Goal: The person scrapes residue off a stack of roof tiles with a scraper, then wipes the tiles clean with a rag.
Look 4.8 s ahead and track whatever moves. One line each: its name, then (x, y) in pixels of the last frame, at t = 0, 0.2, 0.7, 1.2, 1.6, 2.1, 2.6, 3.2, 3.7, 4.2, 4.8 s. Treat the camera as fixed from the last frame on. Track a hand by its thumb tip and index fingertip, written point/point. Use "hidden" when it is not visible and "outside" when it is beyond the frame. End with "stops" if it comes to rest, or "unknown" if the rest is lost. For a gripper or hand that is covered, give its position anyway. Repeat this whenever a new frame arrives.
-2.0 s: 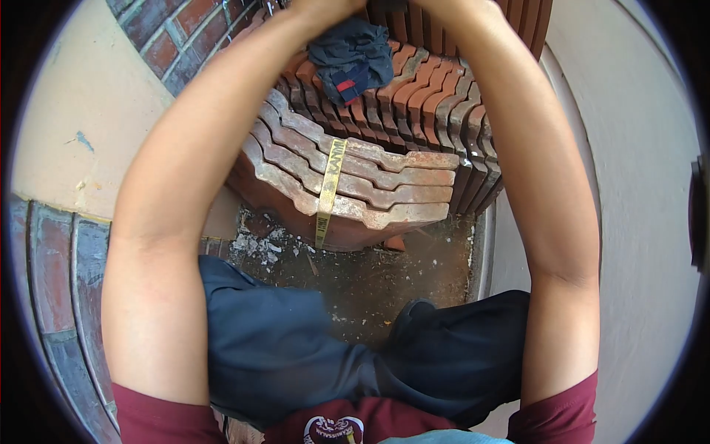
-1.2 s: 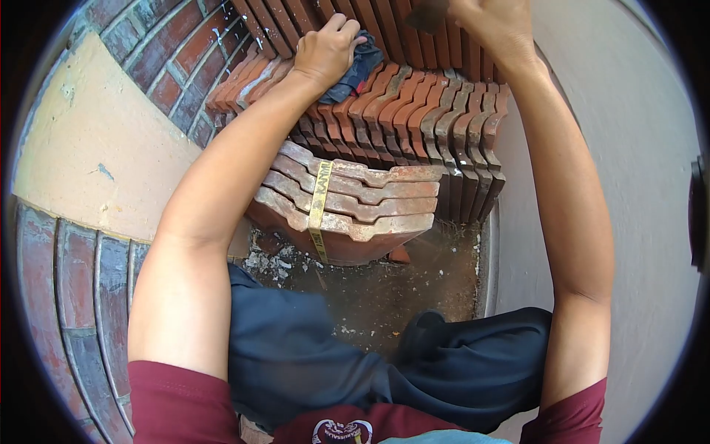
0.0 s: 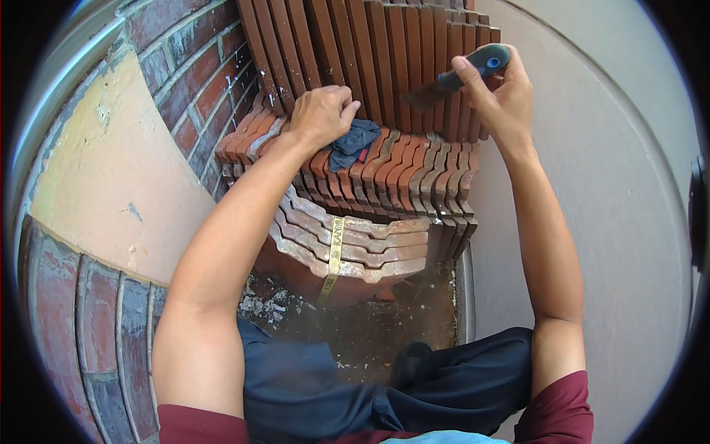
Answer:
dark blue-grey rag: (353, 142) (356, 145) (351, 155) (341, 137) (341, 137) (341, 137) (341, 137) (341, 137) (341, 137) (326, 130) (358, 121)
metal scraper with blue-black handle: (455, 78) (441, 41) (411, 60) (374, 25) (355, 32) (351, 40) (363, 45) (384, 57) (363, 71) (429, 65) (482, 82)
left hand: (356, 103)/(342, 106) (373, 109)/(359, 111) (372, 125)/(362, 125) (431, 119)/(380, 67) (429, 100)/(375, 54) (434, 107)/(384, 59) (431, 117)/(388, 70) (415, 126)/(385, 83) (418, 129)/(417, 121) (375, 148)/(370, 136) (354, 102)/(351, 101)
right hand: (455, 59)/(475, 60) (438, 28)/(467, 22) (397, 52)/(426, 34) (368, 11)/outside (345, 7)/outside (336, 19)/outside (352, 37)/(370, 9) (365, 56)/(397, 32) (345, 67)/(370, 41) (423, 54)/(448, 38) (484, 65)/(503, 62)

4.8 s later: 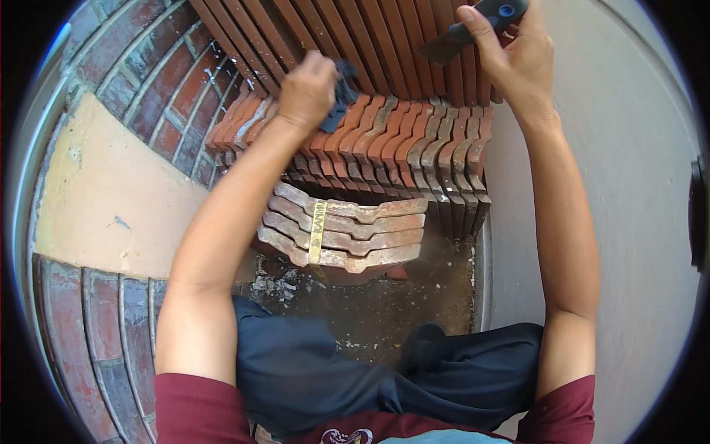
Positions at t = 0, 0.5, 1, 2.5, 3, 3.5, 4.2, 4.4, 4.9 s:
dark blue-grey rag: (341, 93) (344, 91) (321, 58) (341, 104) stops
metal scraper with blue-black handle: (468, 29) (451, 34) (455, 34) (351, 81) (348, 81) (348, 83) (345, 77) (348, 86) (349, 84)
left hand: (334, 72)/(329, 73) (340, 74)/(335, 76) (311, 8)/(298, 14) (328, 42)/(335, 48) (326, 42)/(329, 48) (326, 43)/(326, 48) (324, 36)/(321, 42) (326, 45)/(322, 52) (330, 44)/(327, 52)
right hand: (467, 7)/(493, 2) (449, 12)/(475, 7) (453, 14)/(481, 8) (359, 103)/(362, 93) (355, 100)/(359, 96) (353, 99)/(358, 99) (351, 96)/(358, 97) (352, 102)/(358, 102) (355, 101)/(362, 100)

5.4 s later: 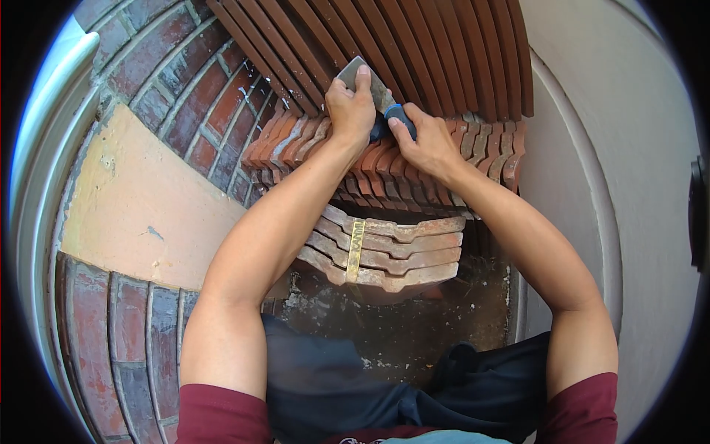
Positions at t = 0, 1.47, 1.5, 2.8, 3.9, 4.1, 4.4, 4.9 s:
dark blue-grey rag: (378, 127) (378, 121) (381, 123) (394, 114) (386, 151) (386, 151) (386, 151) (324, 17)
metal scraper with blue-black handle: (387, 104) (423, 91) (429, 85) (455, 69) (357, 63) (358, 60) (424, 22) (510, 31)
left hand: (360, 61)/(363, 71) (373, 116)/(367, 109) (374, 127)/(369, 113) (373, 116)/(381, 109) (329, 31)/(336, 53) (330, 27)/(332, 50) (402, 106)/(393, 101) (300, 2)/outside
right hand: (392, 117)/(399, 117) (429, 108)/(439, 115) (435, 103)/(444, 111) (456, 87)/(463, 82) (364, 81)/(367, 74) (365, 71)/(367, 63) (429, 40)/(430, 32) (505, 41)/(504, 34)

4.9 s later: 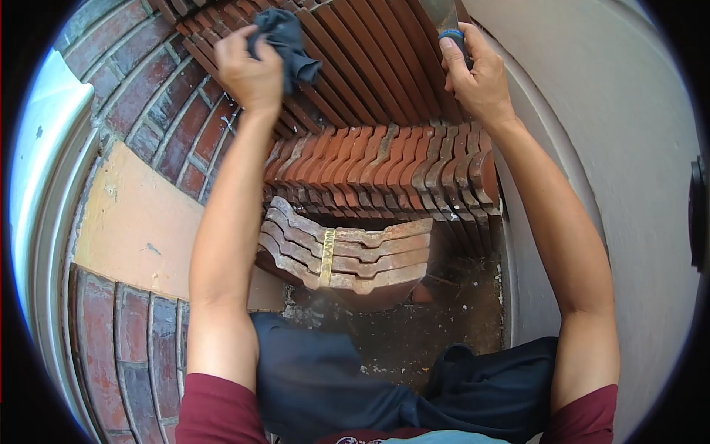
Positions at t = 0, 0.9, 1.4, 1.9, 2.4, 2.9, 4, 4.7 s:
dark blue-grey rag: (284, 47) (415, 99) (429, 110) (435, 112) (413, 122) (386, 120) (346, 146) (335, 154)
metal scraper with blue-black handle: (449, 31) (475, 42) (488, 49) (483, 49) (492, 55) (485, 49) (378, 102) (338, 124)
left hand: (258, 39)/(256, 30) (394, 105)/(398, 103) (410, 118)/(416, 118) (417, 112)/(425, 111) (395, 120)/(402, 117) (370, 113)/(376, 111) (333, 134)/(332, 126) (325, 113)/(327, 112)
right hand: (444, 42)/(445, 35) (469, 53)/(470, 49) (480, 53)/(479, 51) (477, 54)/(476, 51) (485, 57)/(487, 53) (476, 52)/(475, 51) (388, 122)/(383, 96) (347, 147)/(342, 118)

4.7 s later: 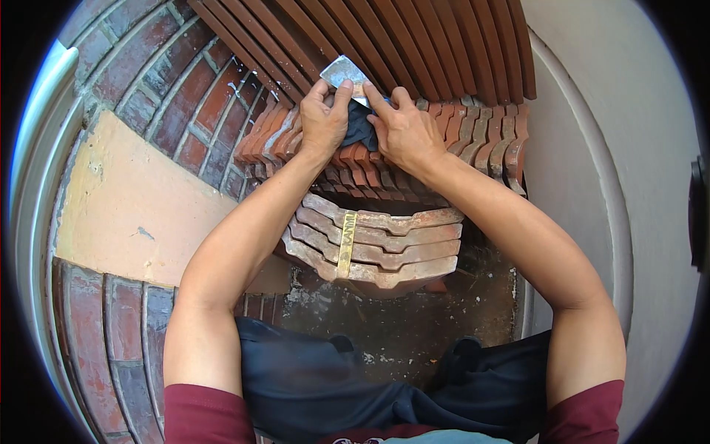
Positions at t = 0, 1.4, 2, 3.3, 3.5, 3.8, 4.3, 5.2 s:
dark blue-grey rag: (358, 127) (341, 75) (366, 100) (344, 74) (343, 72) (375, 101) (379, 106) (364, 111)
metal scraper with blue-black handle: (364, 93) (423, 57) (420, 73) (433, 72) (438, 74) (438, 79) (444, 82) (416, 115)
left hand: (350, 80)/(350, 79) (331, 51)/(322, 46) (355, 81)/(345, 80) (330, 45)/(320, 44) (332, 48)/(325, 44) (372, 102)/(365, 96) (370, 97)/(369, 90) (355, 114)/(356, 100)
right hand: (373, 120)/(369, 87) (423, 78)/(425, 39) (422, 95)/(423, 56) (433, 93)/(442, 58) (439, 94)/(448, 61) (439, 99)/(447, 70) (444, 100)/(452, 76) (445, 138)/(423, 115)

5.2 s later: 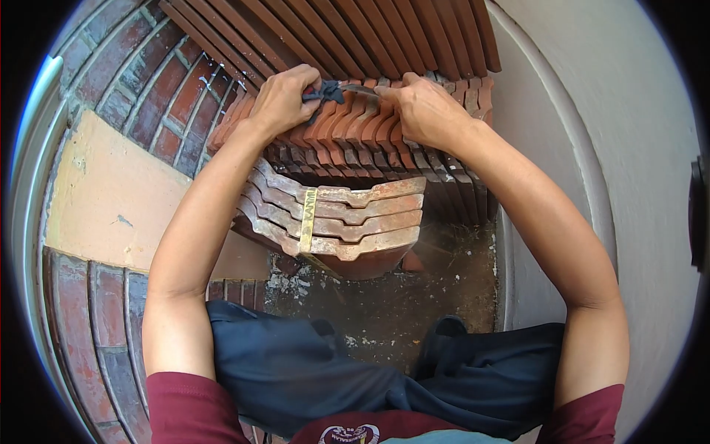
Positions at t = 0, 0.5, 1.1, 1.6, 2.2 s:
metal scraper with blue-black handle: (375, 92) (358, 93) (357, 83) stops
left hand: (316, 96)/(317, 82) (322, 90)/(325, 70) (324, 94)/(336, 80) stops
right hand: (405, 112)/(382, 92) (382, 107)/(369, 90) (381, 96)/(374, 91) (381, 98)/(378, 93) (375, 100)/(374, 100)

